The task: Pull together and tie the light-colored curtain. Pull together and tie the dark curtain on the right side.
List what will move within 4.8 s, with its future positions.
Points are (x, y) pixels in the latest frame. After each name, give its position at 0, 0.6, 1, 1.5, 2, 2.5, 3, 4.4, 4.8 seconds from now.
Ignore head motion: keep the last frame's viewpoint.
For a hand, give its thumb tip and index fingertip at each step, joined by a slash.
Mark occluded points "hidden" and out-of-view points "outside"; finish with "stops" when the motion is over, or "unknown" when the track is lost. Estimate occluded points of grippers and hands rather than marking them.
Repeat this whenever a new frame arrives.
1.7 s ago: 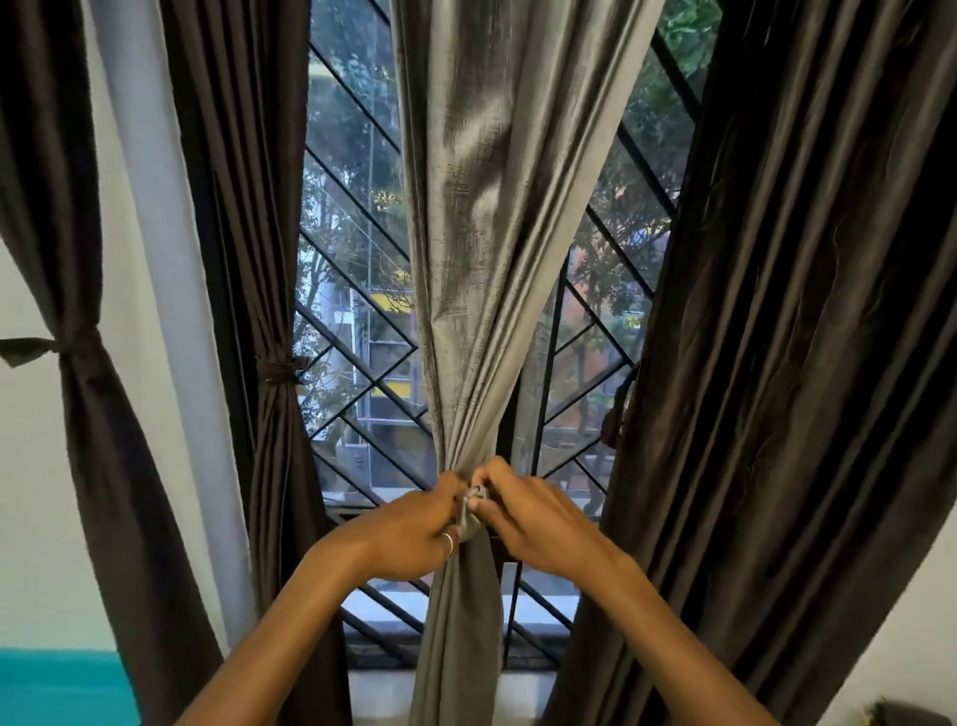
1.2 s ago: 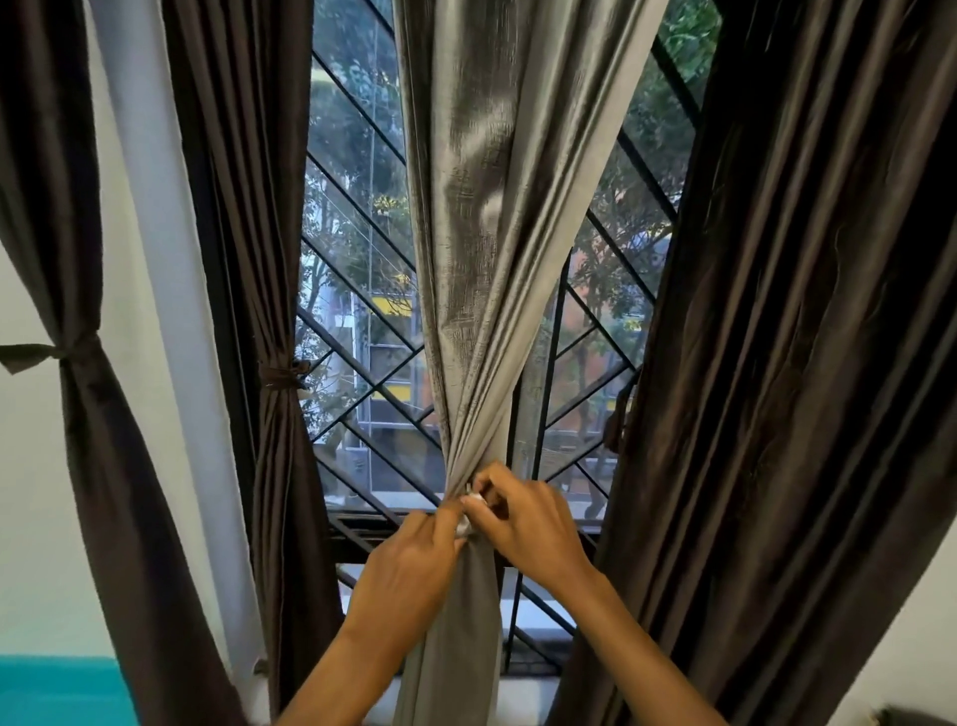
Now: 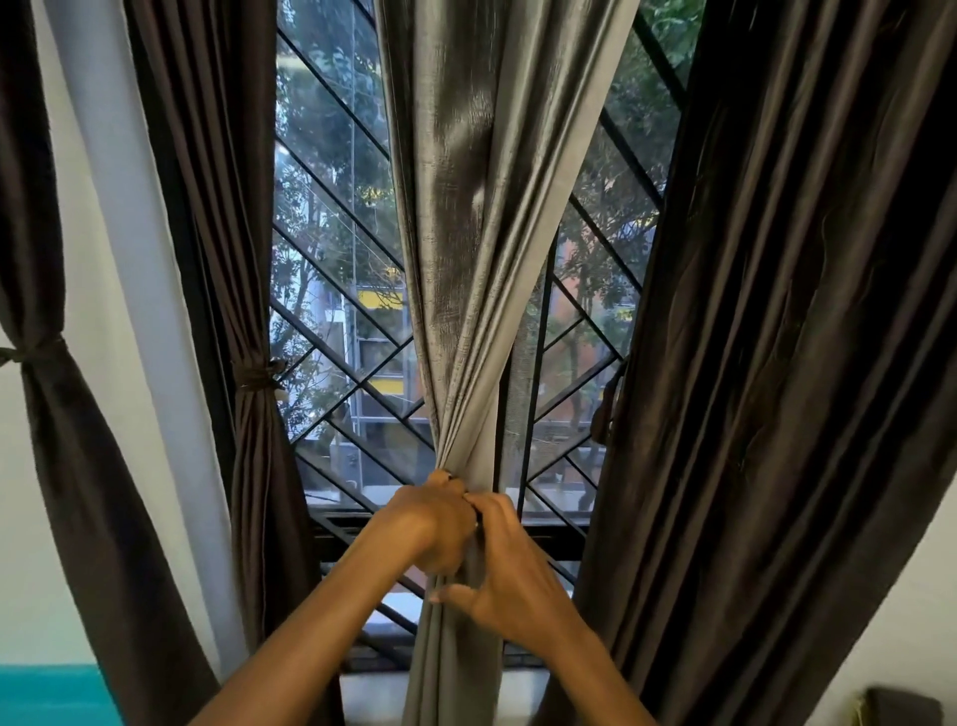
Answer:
silver-grey curtain: (468, 299) (479, 306) (486, 320) (490, 317) (497, 322) (502, 341) (501, 323) (517, 267) (517, 267)
dark brown curtain: (697, 344) (697, 344) (697, 344) (697, 344) (697, 344) (697, 344) (697, 344) (837, 318) (805, 305)
grey fabric tieback: hidden (485, 532) (491, 535) (484, 527) (492, 526) (497, 525) (488, 500) (496, 465) (496, 465)
left hand: (452, 556)/(459, 522) (470, 539)/(505, 523) (461, 548)/(478, 522) (435, 550)/(460, 528) (470, 536)/(488, 509) (478, 506)/(470, 472) (518, 501)/(490, 490) (618, 395)/(609, 413) (600, 392)/(596, 425)
right hand: (430, 590)/(458, 495) (500, 545)/(489, 501) (512, 539)/(501, 513) (524, 520)/(516, 515) (477, 538)/(489, 495) (504, 562)/(501, 517) (617, 558)/(610, 534) (610, 444)/(610, 452) (721, 399)/(741, 391)

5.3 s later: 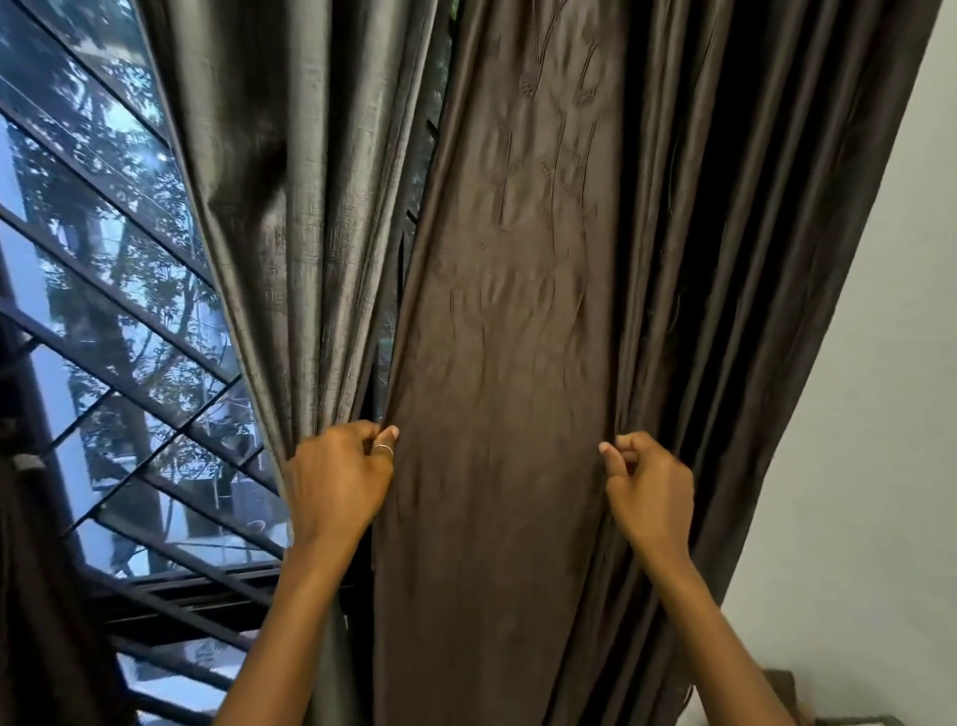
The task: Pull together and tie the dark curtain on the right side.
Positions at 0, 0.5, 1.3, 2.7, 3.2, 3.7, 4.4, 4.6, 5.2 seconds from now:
dark brown curtain: (523, 344) (571, 345) (579, 347) (585, 352) (587, 355) (587, 346) (576, 340) (578, 346) (561, 343)
left hand: (393, 427)/(376, 469) (494, 454)/(498, 481) (504, 431)/(485, 479) (524, 437)/(505, 483) (558, 421)/(511, 474) (516, 423)/(496, 474) (470, 412)/(441, 458) (503, 423)/(475, 469) (560, 425)/(533, 483)
right hand: (609, 445)/(613, 449) (504, 469)/(498, 467) (500, 478)/(492, 465) (534, 459)/(527, 464) (531, 468)/(524, 474) (543, 455)/(542, 437) (681, 432)/(684, 432) (641, 448)/(644, 450) (551, 451)/(545, 452)

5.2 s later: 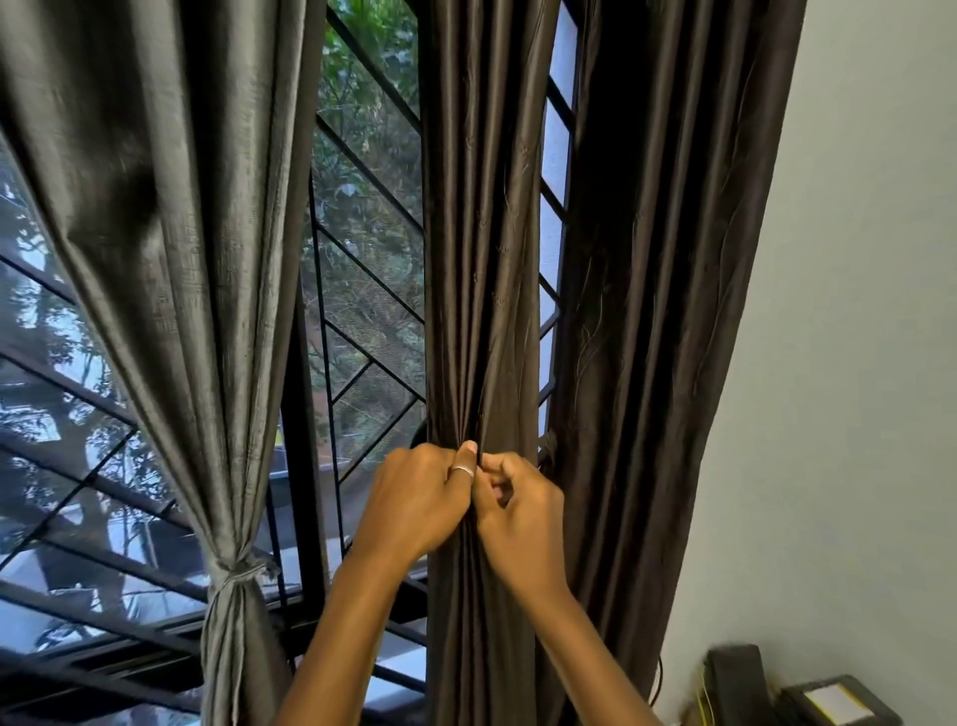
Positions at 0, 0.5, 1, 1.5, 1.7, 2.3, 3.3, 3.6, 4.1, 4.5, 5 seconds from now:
dark brown curtain: (481, 352) (488, 341) (484, 329) (477, 321) (477, 318) (468, 326) (467, 346) (478, 351) stops
dark brown fabric tieback: hidden hidden hidden hidden hidden hidden hidden hidden hidden (436, 477) (418, 459)
left hand: (478, 439)/(452, 503) (480, 436)/(453, 487) (467, 442)/(440, 489) (437, 447)/(465, 475) (443, 454)/(470, 459) (420, 438)/(449, 450) (456, 499)/(457, 458) (484, 515)/(493, 461) (464, 474)/(450, 440) (470, 464)/(470, 450) (438, 466)/(456, 457)
right hand: (475, 466)/(469, 467) (483, 480)/(473, 492) (507, 441)/(510, 429) (500, 420)/(489, 407) (512, 445)/(478, 421) (496, 444)/(492, 433) (479, 454)/(475, 485) (468, 452)/(492, 493) (483, 454)/(490, 493) (494, 456)/(483, 482) (490, 461)/(485, 496)

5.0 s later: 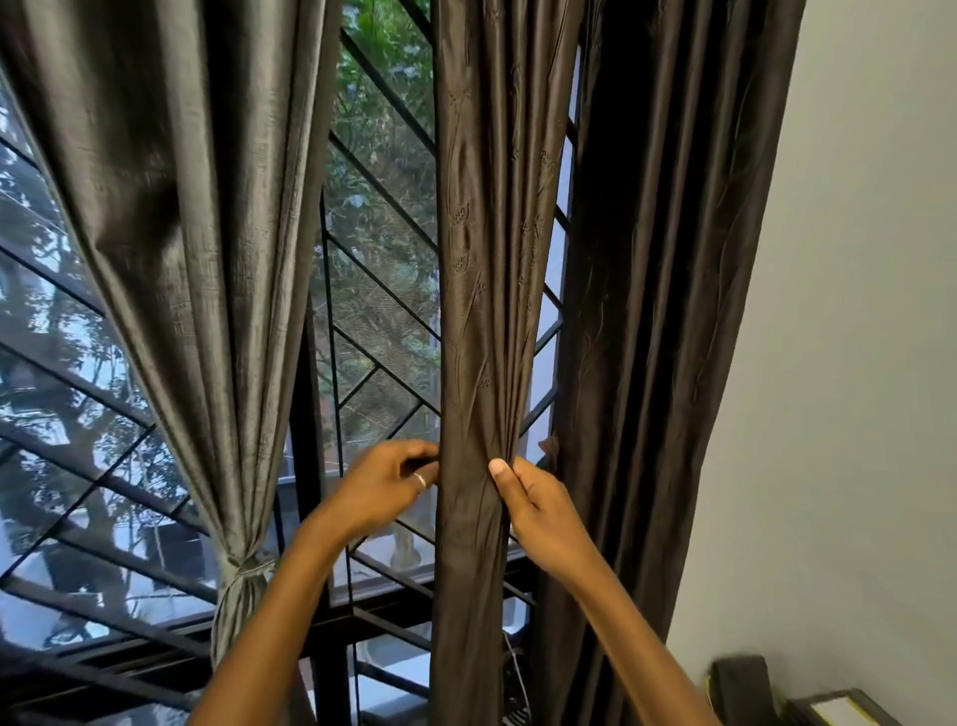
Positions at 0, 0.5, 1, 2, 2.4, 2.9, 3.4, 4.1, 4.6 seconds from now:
dark brown curtain: (486, 352) (488, 354) (499, 350) (489, 350) (489, 348) (485, 344) (496, 340) (507, 340) (489, 345)
dark brown fabric tieback: (423, 461) (445, 463) (478, 488) (481, 470) (486, 468) (475, 453) (491, 454) (512, 469) (505, 469)
left hand: (442, 468)/(460, 460) (447, 469)/(448, 470) (489, 490)/(500, 499) (471, 444)/(463, 492) (474, 455)/(489, 495) (467, 486)/(467, 451) (469, 491)/(477, 454) (480, 485)/(485, 488) (484, 463)/(468, 485)
right hand: (493, 463)/(488, 498) (491, 456)/(502, 481) (501, 453)/(530, 483) (449, 522)/(490, 485) (497, 493)/(490, 482) (478, 440)/(482, 442) (484, 437)/(490, 435) (507, 405)/(494, 422) (489, 403)/(502, 433)

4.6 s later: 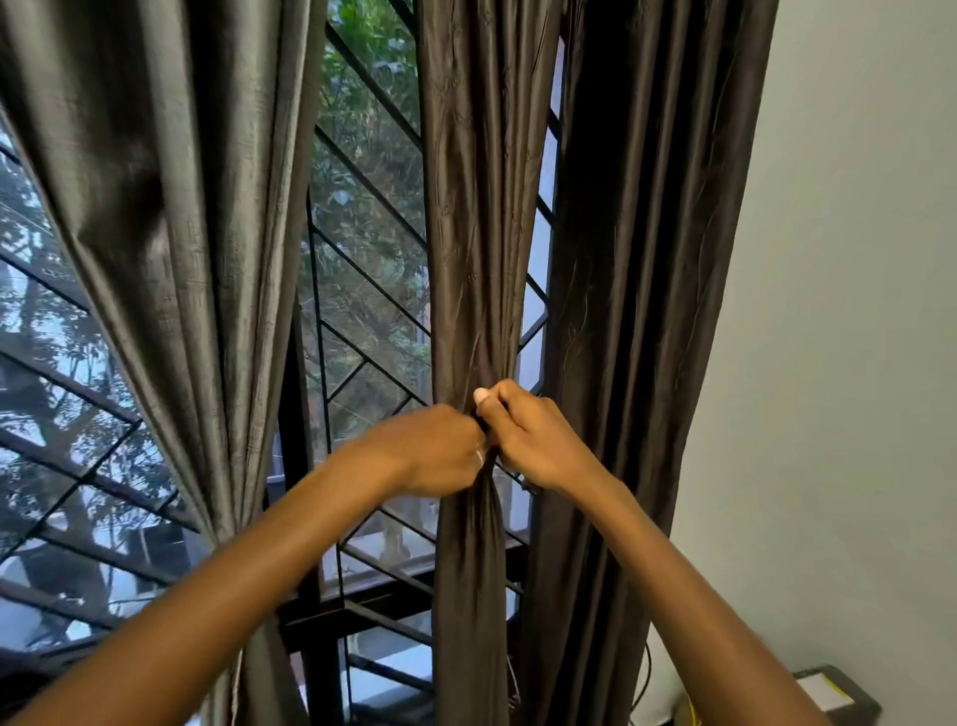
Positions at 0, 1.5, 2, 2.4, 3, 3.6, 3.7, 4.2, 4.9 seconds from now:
dark brown curtain: (628, 344) (628, 344) (628, 344) (628, 344) (628, 344) (702, 354) (703, 360) (695, 356) (670, 337)
dark brown fabric tieback: (492, 457) (482, 457) (478, 449) (468, 447) (455, 416) stops
left hand: (472, 450)/(457, 472) (453, 474)/(466, 451) (439, 464)/(443, 447) (455, 455)/(434, 413) (448, 457)/(425, 427) (544, 461)/(528, 452) (566, 447)/(535, 448) (533, 440)/(533, 461) (496, 438)/(499, 456)
right hand: (476, 392)/(490, 422) (502, 469)/(495, 459) (513, 452)/(531, 461) (488, 467)/(503, 484) (578, 463)/(583, 459) (559, 461)/(572, 477) (551, 469)/(553, 483) (591, 454)/(593, 442) (655, 457)/(664, 473)

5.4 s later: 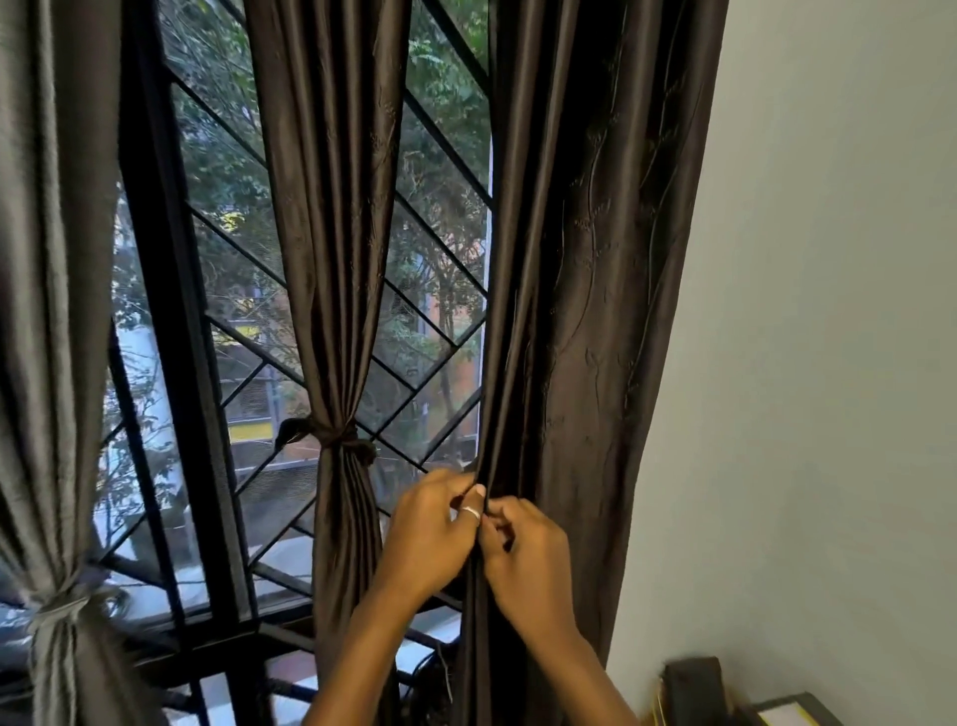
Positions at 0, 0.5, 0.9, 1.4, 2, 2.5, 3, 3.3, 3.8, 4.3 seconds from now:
dark brown curtain: (571, 359) (565, 360) (561, 363) (540, 366) (585, 374) (581, 379) (577, 369) (553, 366) (554, 377) (542, 378)
left hand: (482, 485)/(490, 509) (485, 472)/(477, 503) (464, 469)/(444, 510) (422, 462)/(407, 506) (511, 468)/(486, 526) (496, 453)/(471, 500) (484, 458)/(458, 502) (440, 445)/(409, 489) (480, 454)/(455, 499) (516, 469)/(515, 504)
right hand: (483, 518)/(478, 520) (489, 525)/(476, 529) (585, 453)/(617, 436) (578, 472)/(579, 488) (506, 500)/(497, 506) (495, 500)/(491, 478) (616, 455)/(665, 440) (651, 458)/(651, 468) (594, 490)/(594, 485) (521, 496)/(511, 497)

